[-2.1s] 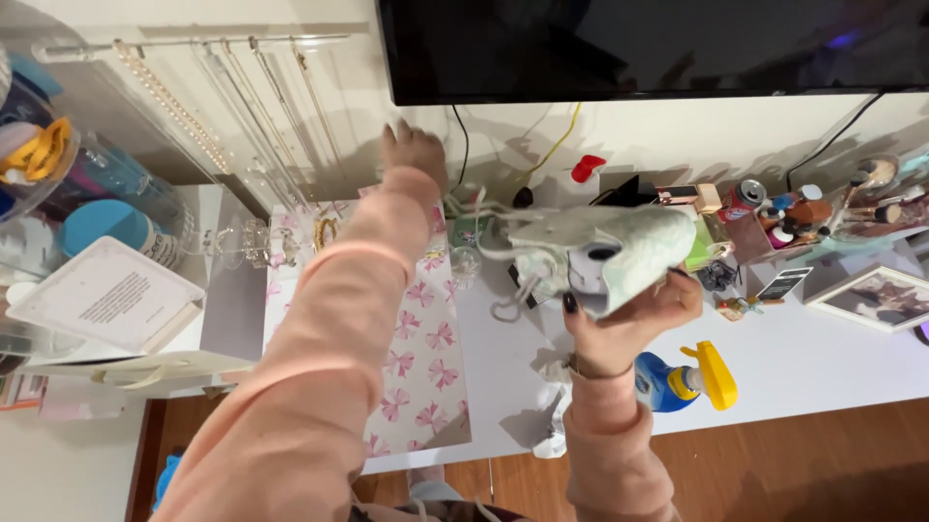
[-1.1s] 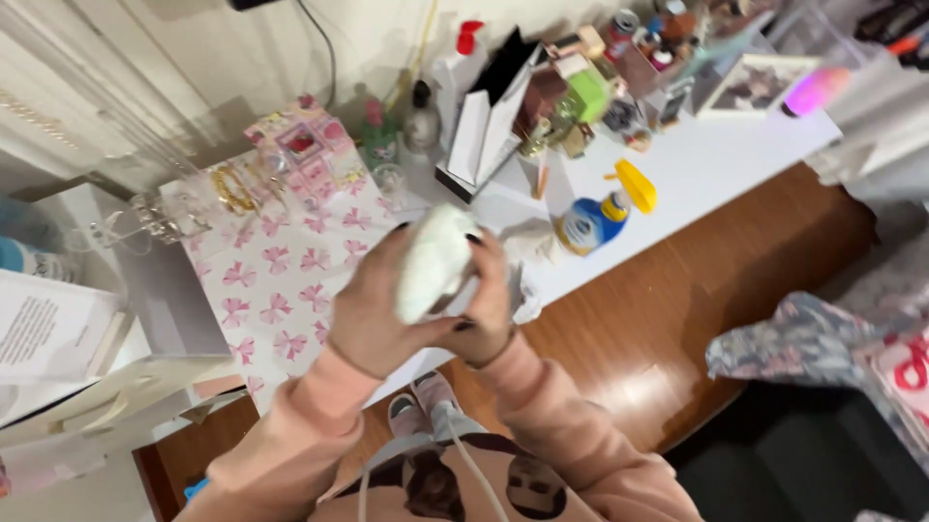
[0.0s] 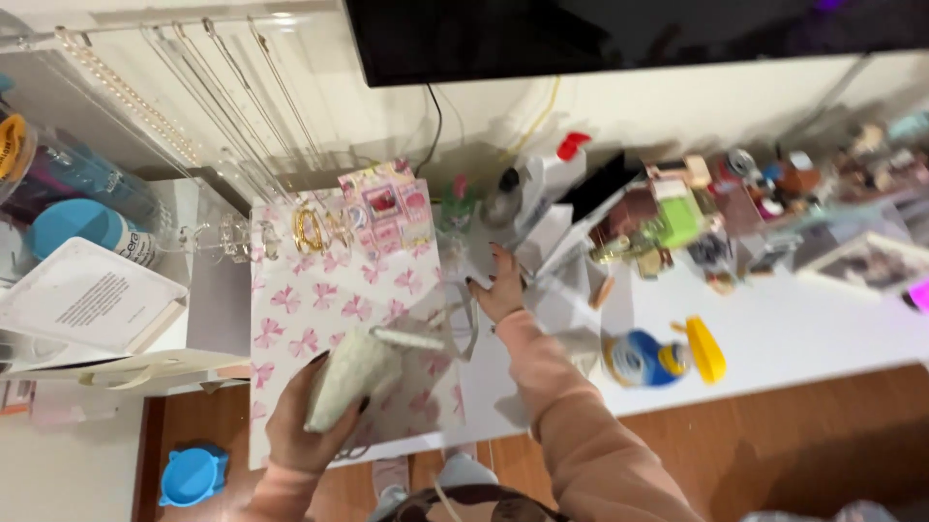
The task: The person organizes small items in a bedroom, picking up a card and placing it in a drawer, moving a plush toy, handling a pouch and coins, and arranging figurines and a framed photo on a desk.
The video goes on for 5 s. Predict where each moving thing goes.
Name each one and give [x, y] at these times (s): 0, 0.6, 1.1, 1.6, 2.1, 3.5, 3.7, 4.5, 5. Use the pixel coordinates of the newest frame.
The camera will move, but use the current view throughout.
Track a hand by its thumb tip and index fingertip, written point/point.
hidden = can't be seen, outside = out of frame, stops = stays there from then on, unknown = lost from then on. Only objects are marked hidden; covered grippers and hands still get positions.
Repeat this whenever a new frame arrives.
pale green camera pouch with strap: [353, 376] [356, 381] [392, 323] [389, 320] [391, 327] outside outside outside outside
clear cotton swab jar: [456, 255] [464, 234] [450, 214] [464, 213] [497, 331] outside outside outside outside
green bottle with pink cap: [457, 207] [457, 207] [458, 187] [480, 191] [519, 289] outside outside outside outside
left hand: [356, 406]/[316, 363] [372, 416]/[318, 372] [392, 365]/[347, 332] [402, 357]/[340, 313] [391, 369]/[351, 335] outside outside outside outside
right hand: [470, 279]/[490, 246] [454, 254]/[466, 219] [454, 236]/[448, 203] [457, 236]/[474, 191] [474, 361]/[516, 302] outside outside outside outside

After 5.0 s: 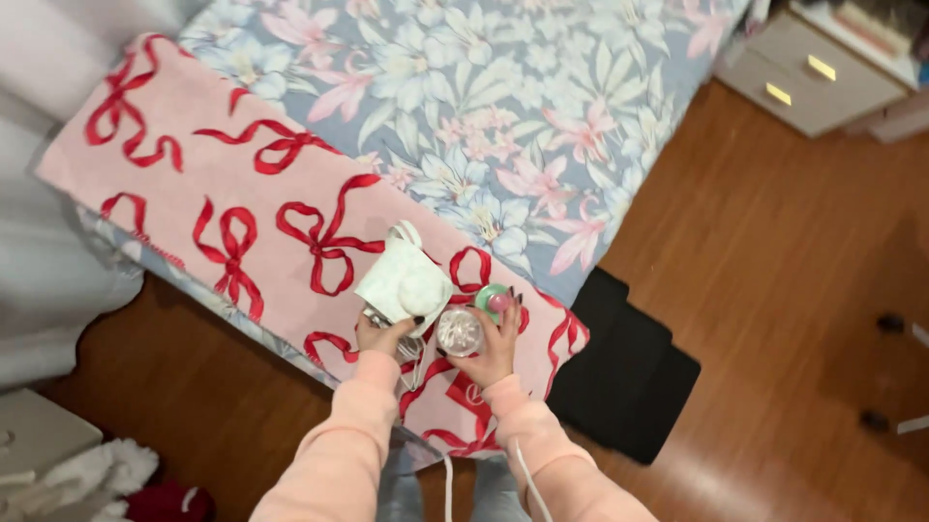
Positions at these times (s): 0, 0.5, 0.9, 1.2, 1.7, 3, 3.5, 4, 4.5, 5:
clear cotton swab jar: [459, 331] [451, 352] [452, 359] [452, 359] hidden hidden hidden hidden hidden hidden
left hand: [416, 318]/[378, 304] [401, 315]/[376, 311] [418, 391]/[403, 375] [561, 497]/[557, 476] outside outside outside outside outside outside
right hand: [444, 351]/[469, 310] [431, 370]/[470, 339] [467, 429]/[495, 393] outside/[563, 513] outside outside outside outside outside outside

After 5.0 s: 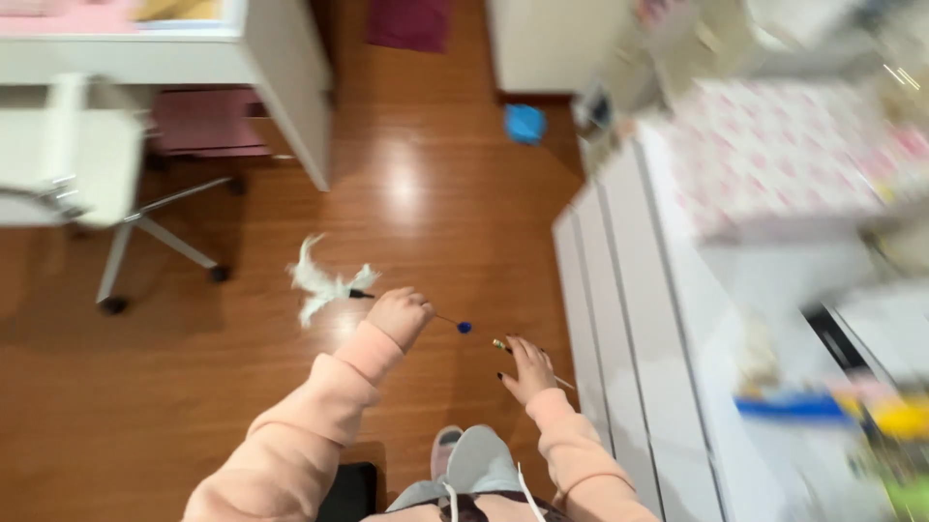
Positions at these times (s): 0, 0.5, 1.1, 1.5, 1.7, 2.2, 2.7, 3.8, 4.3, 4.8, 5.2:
feather cat wand toy: [463, 328] [256, 173] [49, 55] outside outside outside outside hidden hidden hidden hidden
left hand: [424, 307]/[422, 321] [146, 123]/[151, 141] [28, 76]/[21, 66] outside outside outside outside [305, 410]/[320, 455] [571, 411]/[617, 426] [772, 355]/[789, 355] [819, 365]/[830, 351]
right hand: [505, 375]/[509, 336] [393, 202]/[389, 204] [188, 82]/[178, 81] [50, 69]/[43, 72] outside [30, 151]/[21, 157] [65, 184]/[69, 179] [325, 396]/[335, 391] [525, 433]/[535, 433] [696, 447]/[706, 444] [819, 445]/[832, 446]

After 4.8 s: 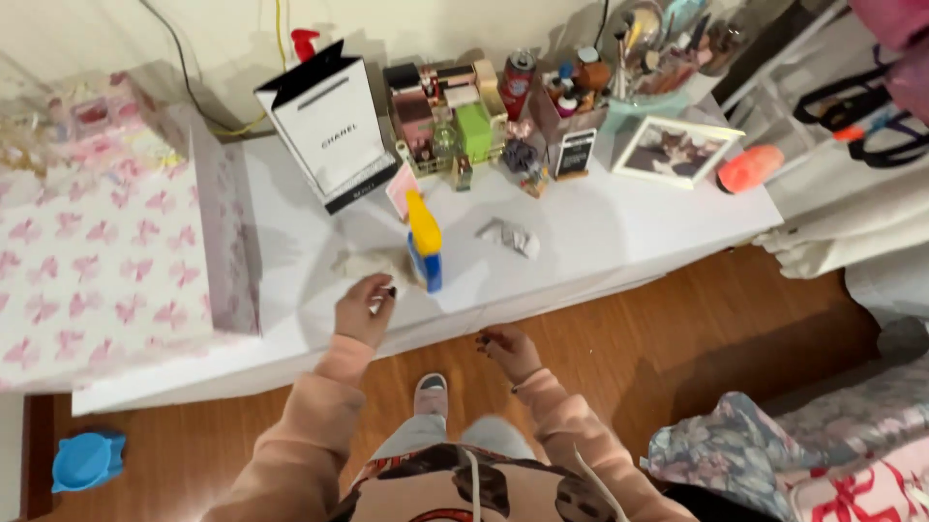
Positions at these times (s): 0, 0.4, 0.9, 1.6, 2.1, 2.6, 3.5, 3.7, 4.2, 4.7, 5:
pink card on wooden stand: [402, 190] [402, 190] [398, 191] [332, 212] [193, 270] outside outside outside outside outside hidden
left hand: [390, 296]/[387, 280] [388, 224]/[372, 209] [405, 218]/[386, 212] [347, 229]/[327, 243] [235, 298]/[221, 308] outside outside outside outside outside outside
right hand: [487, 344]/[482, 331] [460, 228]/[458, 215] [419, 203]/[418, 183] [469, 147]/[453, 142] [353, 181]/[331, 163] outside outside outside outside outside outside/[13, 418]

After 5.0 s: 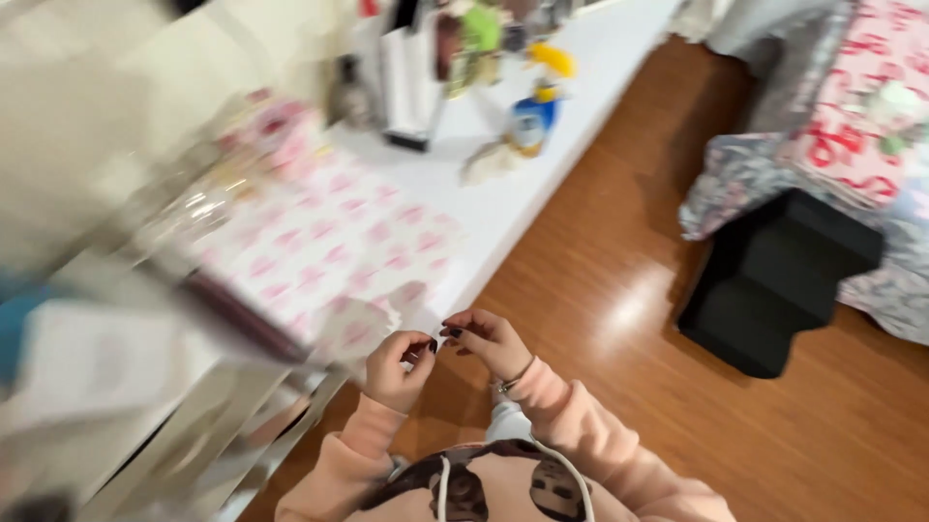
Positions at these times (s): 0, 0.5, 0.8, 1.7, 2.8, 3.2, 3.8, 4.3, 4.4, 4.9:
small brown and cream figurine: [491, 66] [491, 66] [491, 66] [491, 66] outside [763, 38] outside outside outside outside
small multicolored figurine: [541, 47] [541, 47] [541, 47] [540, 32] outside [781, 68] outside outside outside outside
left hand: [431, 348]/[428, 339] [632, 213]/[634, 207] [638, 135]/[641, 129] [525, 48]/[496, 61] outside [742, 70]/[741, 47] outside outside outside outside
right hand: [455, 334]/[450, 325] [656, 214]/[650, 210] [654, 157]/[648, 152] [550, 46]/[541, 27] outside [753, 83]/[771, 74] outside outside outside outside

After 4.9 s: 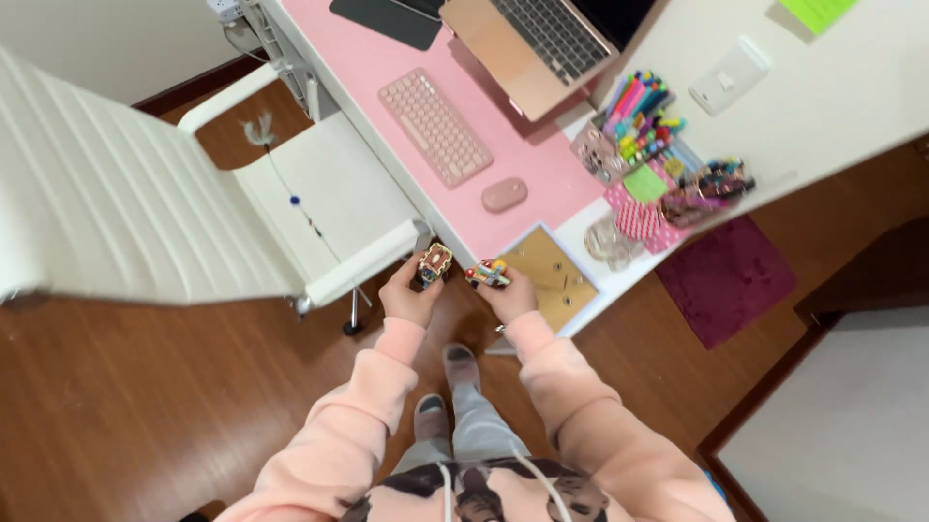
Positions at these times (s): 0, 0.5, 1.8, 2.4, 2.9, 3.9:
small brown and cream figurine: [433, 264] [454, 184] [472, 191] hidden hidden hidden
small multicolored figurine: [488, 273] [478, 202] [497, 204] hidden hidden hidden
left hand: [443, 279]/[424, 254] [458, 212]/[442, 191] [393, 305]/[365, 290] outside outside outside
right hand: [476, 287]/[487, 268] [467, 230]/[472, 206] [416, 319]/[411, 298] outside outside outside

